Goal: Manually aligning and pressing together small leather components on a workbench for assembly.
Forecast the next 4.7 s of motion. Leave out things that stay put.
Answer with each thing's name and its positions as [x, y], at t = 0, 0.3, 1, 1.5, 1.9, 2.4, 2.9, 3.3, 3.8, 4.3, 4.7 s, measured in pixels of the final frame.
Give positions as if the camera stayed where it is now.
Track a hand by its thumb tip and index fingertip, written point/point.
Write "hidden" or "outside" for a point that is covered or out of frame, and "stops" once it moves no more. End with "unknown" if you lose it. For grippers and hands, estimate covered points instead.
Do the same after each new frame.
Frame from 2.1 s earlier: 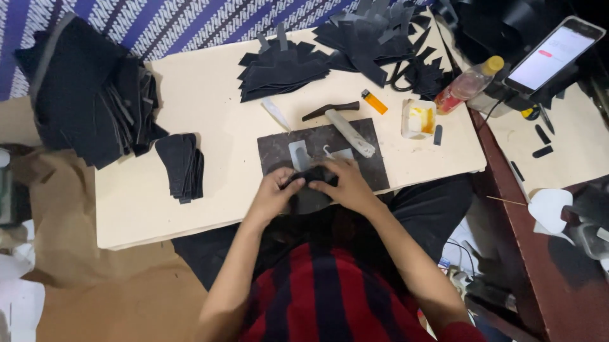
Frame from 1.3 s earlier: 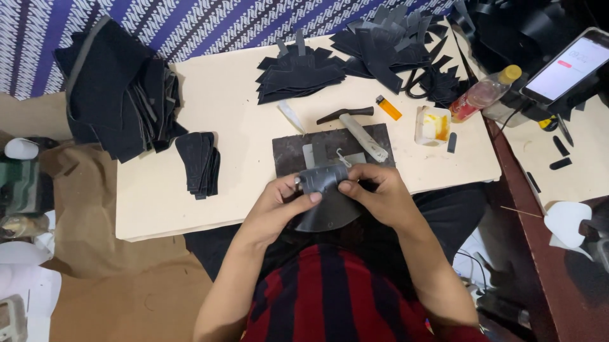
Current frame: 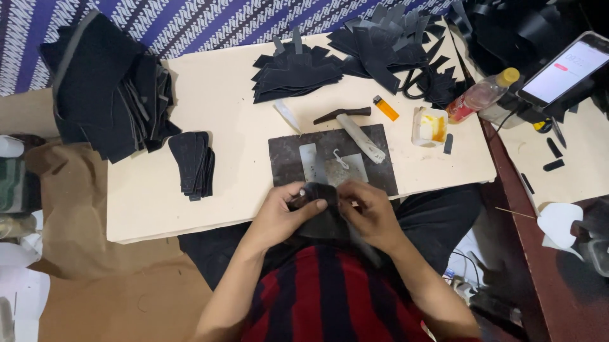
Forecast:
black winged leather piece: [325, 209] [332, 213] [309, 180] [304, 176] [313, 99] [382, 49] stops
black winged leather piece: hidden hidden hidden hidden hidden hidden [361, 75] [296, 196] [316, 210] [314, 184] [313, 197]
small metal punch: [299, 195] [305, 196] [290, 169] [283, 166] [267, 163] [267, 165] [249, 173] hidden hidden hidden hidden
left hand: [328, 203]/[323, 201] [331, 204]/[333, 201] [315, 169]/[312, 166] [304, 164]/[304, 165] [269, 163]/[267, 158] [272, 165]/[268, 161] [257, 168]/[250, 165] [305, 188]/[306, 178] [319, 202]/[308, 189] [319, 212]/[313, 206] [300, 196]/[297, 176]
right hand: [333, 202]/[333, 202] [338, 195]/[331, 184] [326, 178]/[320, 180] [319, 185]/[318, 191] [312, 113]/[323, 105] [375, 76]/[397, 66] [360, 77]/[368, 69] [326, 201]/[326, 184] [329, 192]/[333, 186] [311, 160]/[313, 148] [321, 173]/[328, 154]

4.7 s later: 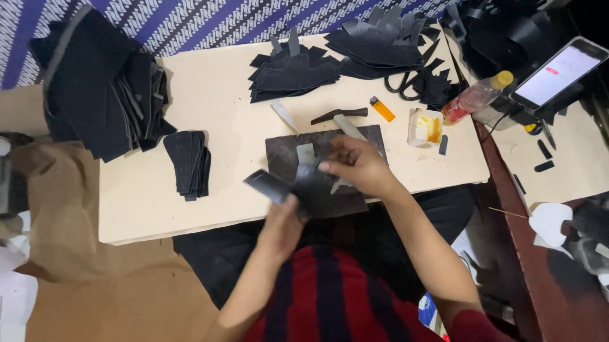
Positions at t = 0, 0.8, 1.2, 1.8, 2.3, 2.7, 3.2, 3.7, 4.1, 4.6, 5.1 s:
black winged leather piece: [312, 192] [311, 207] [312, 200] [310, 174] [309, 174] [309, 174] [313, 174] [314, 177] [311, 179] stops
left hand: [299, 191]/[296, 171] [310, 190]/[306, 175] [316, 189]/[308, 179] [318, 203]/[312, 181] [315, 201]/[312, 181] [316, 202]/[313, 181] [317, 204]/[310, 175] [316, 207]/[309, 172] [308, 199]/[307, 170] [291, 182]/[309, 168] [293, 180]/[309, 166]
right hand: [320, 169]/[327, 150] [319, 202]/[309, 189] [312, 182]/[312, 176] [304, 161]/[304, 154] [301, 158]/[304, 153] [304, 161]/[305, 155] [306, 161]/[306, 156] [318, 167]/[310, 164] [323, 178]/[311, 165] [328, 183]/[313, 173] [329, 184]/[313, 175]

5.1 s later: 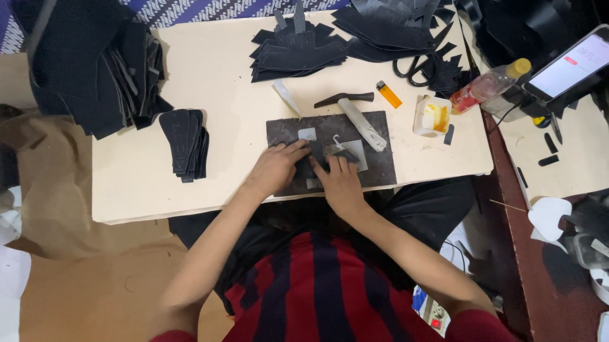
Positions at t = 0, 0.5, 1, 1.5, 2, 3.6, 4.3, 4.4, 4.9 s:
hammer with white wrapped handle: [356, 118] [356, 118] [356, 118] [356, 118] [356, 118] [355, 109] [355, 165] [330, 168] [344, 168]
small metal punch: hidden [283, 124] [300, 135] [293, 147] [293, 150] [306, 152] [309, 151] [300, 149] [252, 138]
left hand: [291, 165]/[308, 151] [279, 133]/[288, 124] [308, 144]/[305, 147] [310, 148]/[308, 144] [302, 151]/[304, 151] [306, 152]/[311, 152] [311, 154]/[313, 155] [308, 158]/[311, 160] [261, 139]/[266, 141]
right hand: [328, 171]/[312, 161] [327, 177]/[312, 162] [326, 180]/[312, 161] [327, 178]/[313, 162] [324, 177]/[314, 165] [352, 116]/[363, 111] [360, 182]/[361, 189] [335, 183]/[344, 185] [348, 174]/[351, 180]

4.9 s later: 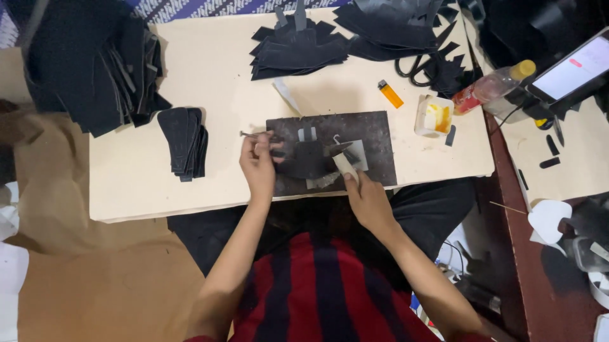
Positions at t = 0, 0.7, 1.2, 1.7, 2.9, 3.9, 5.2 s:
black winged leather piece: [307, 159] [310, 160] [313, 164] [309, 162] [325, 134] [385, 22] [384, 30]
hammer with white wrapped handle: [345, 167] [346, 167] [367, 183] [377, 149] [364, 118] stops
small metal punch: [253, 136] [296, 150] [310, 153] [281, 139] [250, 128] [264, 133] hidden
left hand: [262, 136]/[267, 139] [305, 151]/[307, 152] [315, 156]/[312, 156] [280, 136]/[283, 140] [251, 135]/[258, 138] [264, 140]/[267, 148] [307, 194]/[310, 187]
right hand: [349, 174]/[352, 179] [349, 175]/[356, 174] [366, 193]/[350, 190] [374, 161]/[382, 168] [321, 143]/[329, 131] [388, 44]/[405, 29] [334, 187]/[346, 174]

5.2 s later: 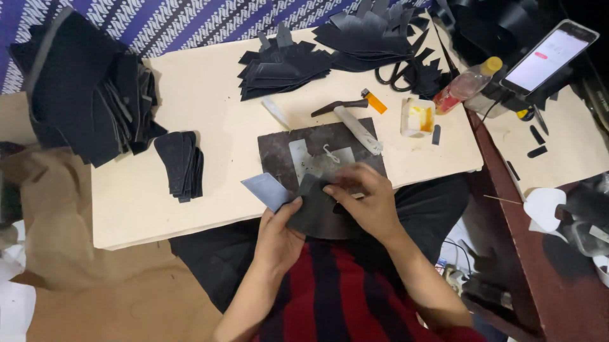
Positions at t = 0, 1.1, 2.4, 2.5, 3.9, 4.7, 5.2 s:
black winged leather piece: [312, 206] [304, 180] stops
left hand: [300, 198]/[302, 190] [305, 193]/[311, 202] [297, 200]/[299, 177] [295, 199]/[297, 176] [298, 159]/[298, 154] [301, 162]/[300, 157] [301, 163]/[300, 159]
right hand: [324, 188]/[334, 175] [306, 156]/[306, 156] [299, 156]/[299, 156] [300, 157]/[300, 157] [314, 179]/[304, 171] [315, 190]/[304, 174] [312, 191]/[304, 177]

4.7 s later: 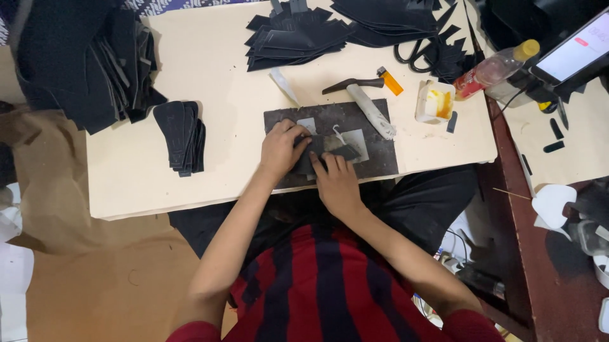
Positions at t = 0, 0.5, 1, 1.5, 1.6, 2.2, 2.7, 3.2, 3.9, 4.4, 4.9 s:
hammer with white wrapped handle: [364, 105] [364, 105] [364, 105] [364, 105] [364, 105] [364, 105] [364, 105] [364, 105] [358, 97] [324, 146] [342, 154]
small metal punch: hidden hidden hidden [278, 138] [280, 140] [289, 145] [291, 147] [297, 147] [306, 146] [309, 145] hidden
left hand: [307, 141]/[307, 136] [307, 142]/[306, 138] [306, 141]/[304, 134] [289, 134]/[301, 128] [296, 140]/[308, 135] [305, 146]/[306, 146] [305, 147]/[306, 148] [307, 148]/[309, 148] [313, 149]/[308, 152] stops
right hand: [321, 172]/[311, 155] [317, 173]/[310, 157] [317, 176]/[310, 157] [317, 177]/[310, 157] [316, 177]/[310, 159] [318, 177]/[310, 158] [318, 178]/[313, 163] [318, 179]/[312, 163] [355, 105]/[368, 92] [326, 150]/[333, 154] [344, 159]/[349, 161]

